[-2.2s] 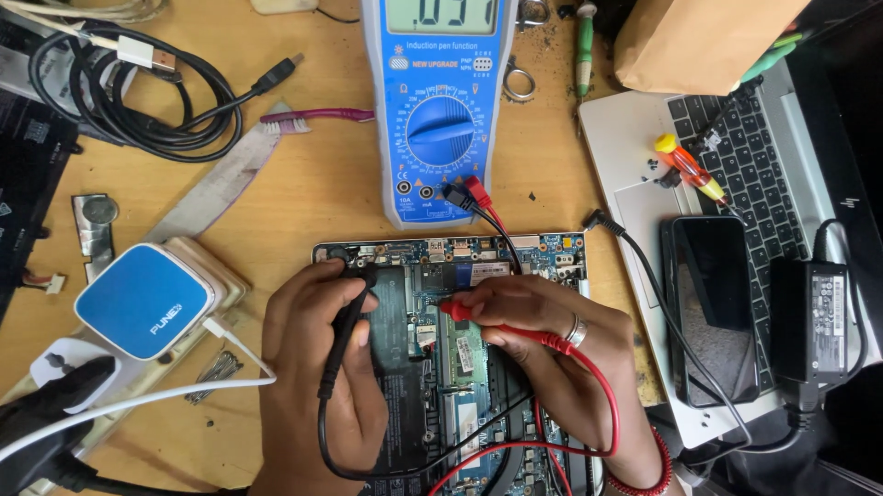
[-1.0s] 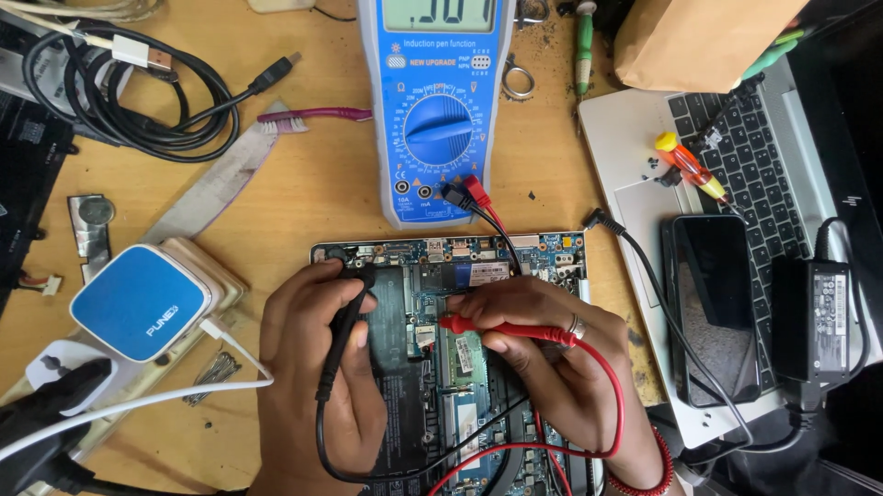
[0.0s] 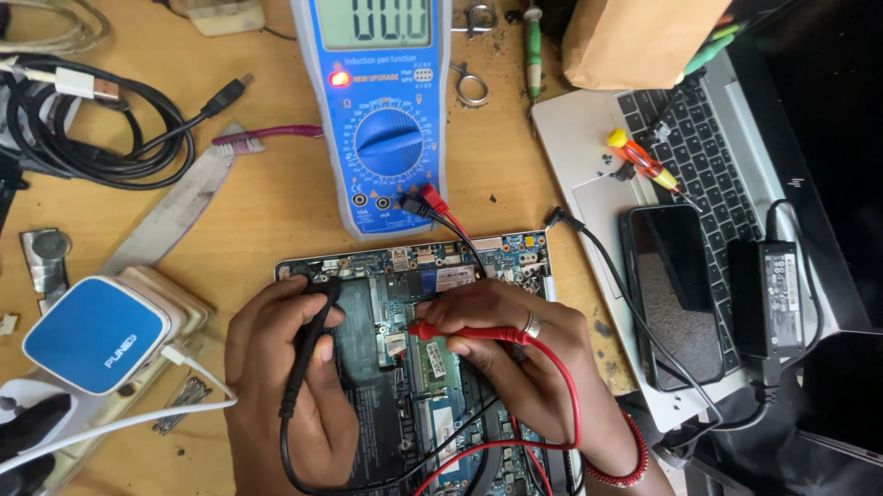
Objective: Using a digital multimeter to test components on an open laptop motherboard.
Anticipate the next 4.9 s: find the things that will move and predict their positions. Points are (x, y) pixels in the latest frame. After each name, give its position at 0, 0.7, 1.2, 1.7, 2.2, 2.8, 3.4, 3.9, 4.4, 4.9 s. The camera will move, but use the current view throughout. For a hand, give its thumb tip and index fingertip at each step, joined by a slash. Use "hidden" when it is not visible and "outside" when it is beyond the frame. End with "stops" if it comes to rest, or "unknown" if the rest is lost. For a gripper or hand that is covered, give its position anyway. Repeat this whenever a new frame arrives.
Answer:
red multimeter probe: (472, 332) (475, 335) (617, 296) (594, 278) (579, 281) (574, 280) stops
right hand: (454, 345)/(436, 331) (462, 345)/(445, 328) (592, 291)/(596, 282) (564, 272)/(552, 255) (529, 272)/(534, 263) (527, 271)/(530, 266) (526, 273)/(529, 272) (521, 274)/(526, 266) (521, 273)/(527, 263) (519, 276)/(523, 271)

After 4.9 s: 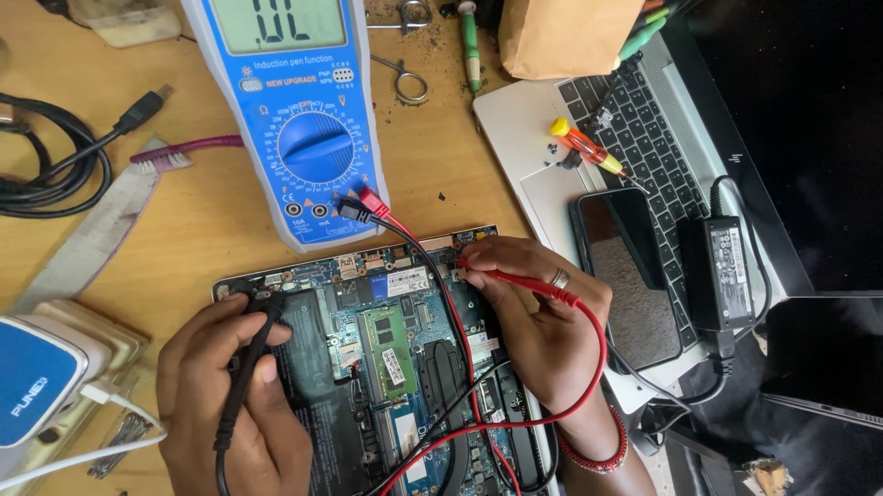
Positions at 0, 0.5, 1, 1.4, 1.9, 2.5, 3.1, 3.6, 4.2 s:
red multimeter probe: (517, 278) (521, 276) (514, 280) (514, 279) (514, 280) (516, 278) (509, 295) stops
right hand: (467, 275)/(470, 270) (467, 273)/(471, 258) (465, 270)/(463, 260) (466, 273)/(467, 260) (466, 269)/(465, 260) (468, 272)/(474, 257) (458, 291)/(465, 287) stops

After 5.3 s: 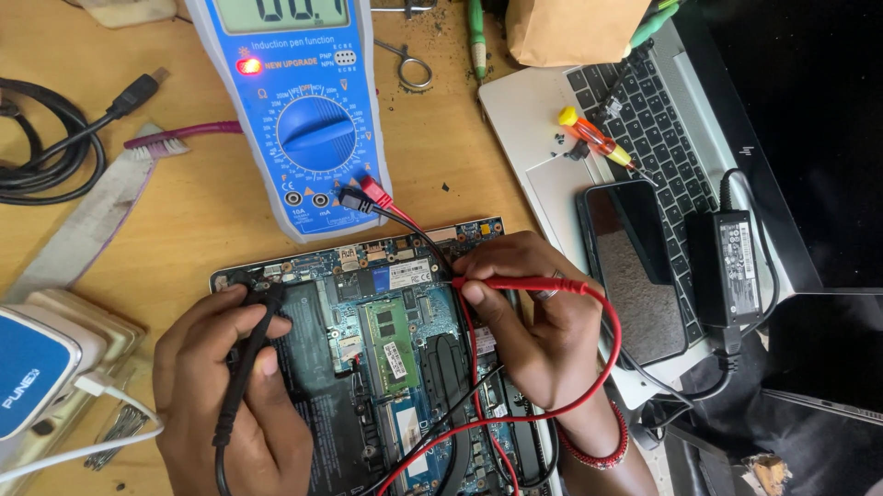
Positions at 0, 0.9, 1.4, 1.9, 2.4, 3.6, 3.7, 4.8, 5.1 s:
right hand: (466, 284)/(471, 279) (463, 283)/(467, 281) (460, 302)/(466, 301) (455, 301)/(462, 301) (460, 300)/(466, 298) (454, 292)/(462, 283) stops

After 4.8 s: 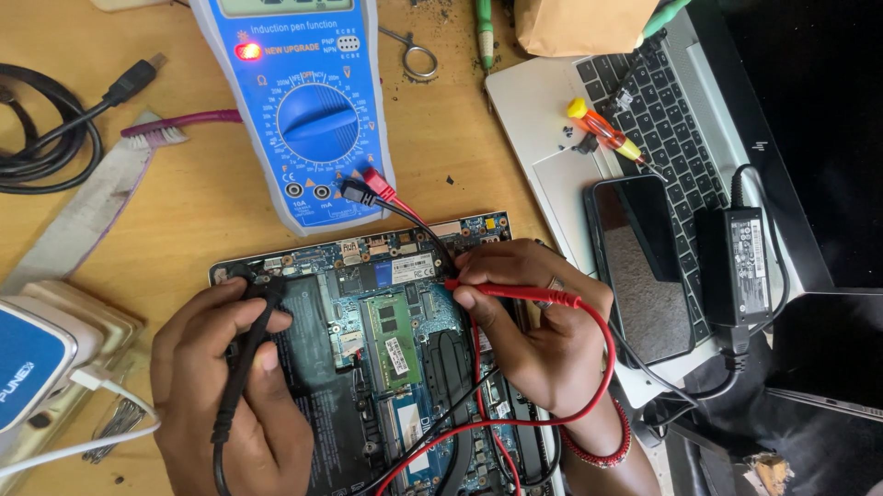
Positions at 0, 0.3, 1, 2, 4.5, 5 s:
red multimeter probe: (512, 291) (513, 293) (510, 297) (640, 376) hidden hidden
left hand: (253, 345)/(254, 306) (253, 347)/(255, 305) (249, 358)/(253, 309) stops
right hand: (458, 289)/(464, 283) (458, 289)/(464, 284) (454, 294)/(462, 283) (577, 341)/(584, 325) unknown

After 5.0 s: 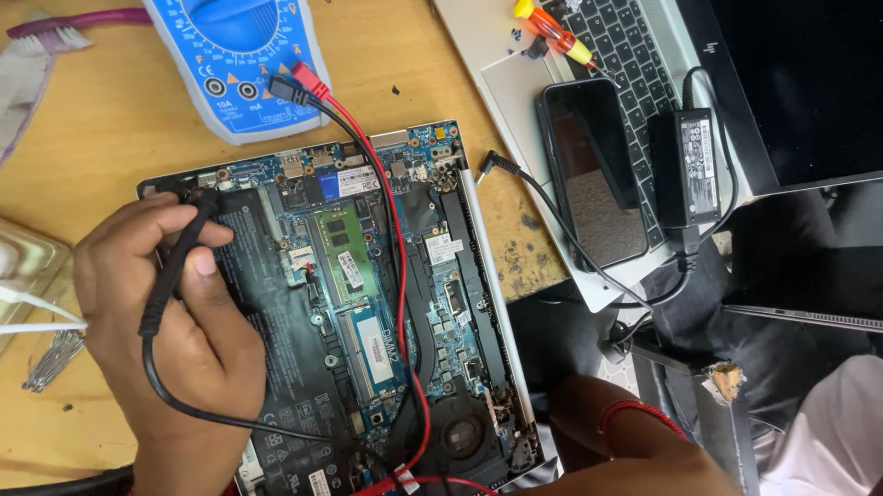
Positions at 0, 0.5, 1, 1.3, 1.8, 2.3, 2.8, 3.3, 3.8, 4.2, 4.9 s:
red multimeter probe: hidden hidden (633, 439) (535, 387) (543, 379) (542, 378) (543, 371) stops
right hand: (672, 495)/(613, 465) outside/(539, 442) (579, 429)/(568, 381) (481, 379)/(498, 374) (496, 369)/(506, 372) (495, 372)/(506, 368) stops

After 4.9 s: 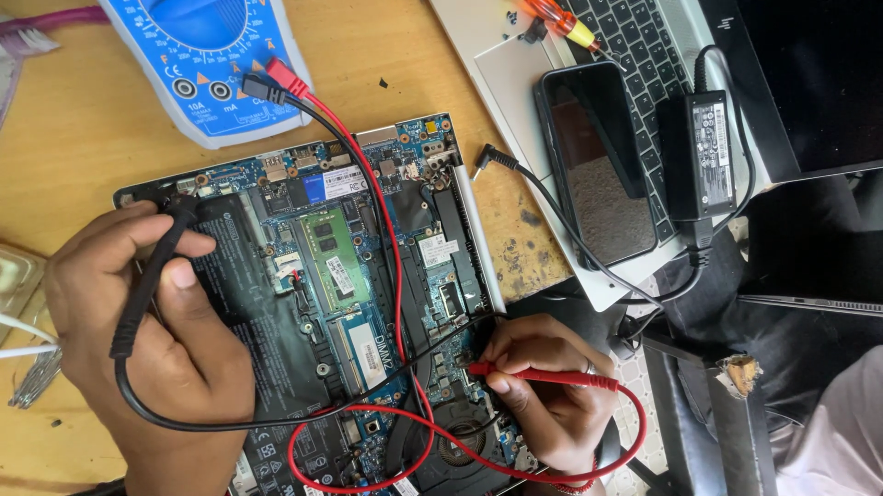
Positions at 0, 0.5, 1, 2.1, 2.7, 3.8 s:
left hand: (164, 265)/(161, 226) (164, 261)/(159, 223) (165, 264)/(159, 224) (147, 272)/(157, 232) (146, 270)/(161, 233) (159, 262)/(157, 226)

